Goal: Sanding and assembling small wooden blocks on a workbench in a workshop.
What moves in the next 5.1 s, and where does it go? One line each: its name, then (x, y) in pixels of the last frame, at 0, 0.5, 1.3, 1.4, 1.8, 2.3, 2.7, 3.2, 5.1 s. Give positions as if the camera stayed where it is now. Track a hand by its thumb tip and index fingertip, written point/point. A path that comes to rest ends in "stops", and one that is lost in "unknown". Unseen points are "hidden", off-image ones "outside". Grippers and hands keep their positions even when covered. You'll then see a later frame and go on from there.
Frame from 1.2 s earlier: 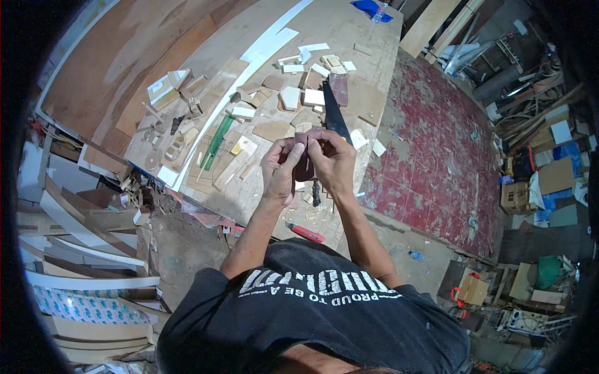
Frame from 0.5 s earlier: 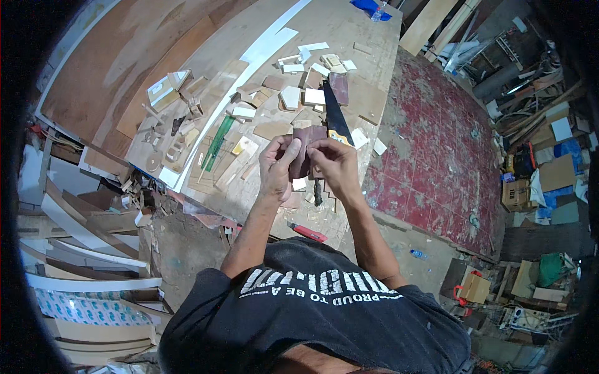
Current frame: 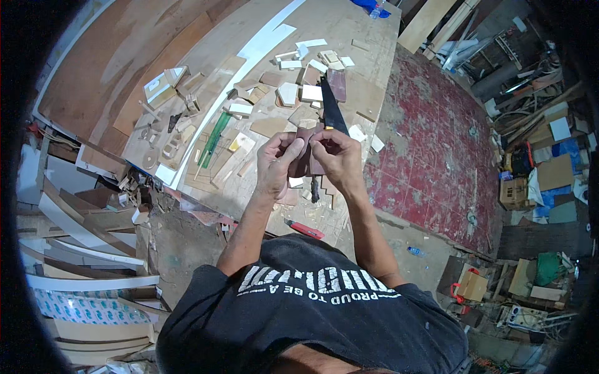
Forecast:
folded reddish-brown sandpaper: (300, 157) (248, 169) (231, 199) (247, 182) stops
tiny pale wooden piece: hidden (324, 152) (313, 167) (308, 173) hidden hidden hidden (201, 130) (229, 130)
left hand: (299, 141)/(300, 140) (268, 164)/(263, 157) (255, 184)/(255, 181) (263, 189)/(262, 186) (184, 185)/(176, 180) (181, 158)/(168, 145) (178, 151)/(173, 147) (190, 149)/(190, 144) (187, 152)/(182, 142)
right hand: (313, 145)/(311, 143) (329, 155)/(323, 147) (312, 172)/(309, 167) (307, 177)/(304, 172) (291, 180)/(289, 180) (259, 176)/(258, 176) (232, 153)/(231, 153) (203, 131)/(201, 127) (232, 131)/(230, 126)

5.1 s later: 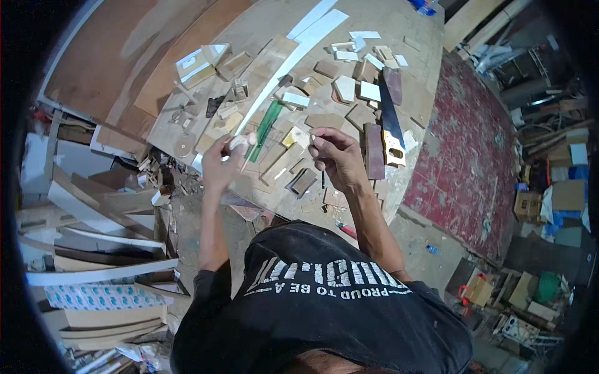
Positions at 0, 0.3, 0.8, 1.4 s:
small wooden toy car model: (238, 144) (212, 140) stops
left hand: (245, 149)/(236, 135) (219, 143)/(207, 133) (218, 147)/(210, 132) (283, 172)/(287, 170)
right hand: (317, 140)/(313, 133) (319, 144)/(315, 138) (313, 147)/(315, 142) (298, 174)/(302, 160)

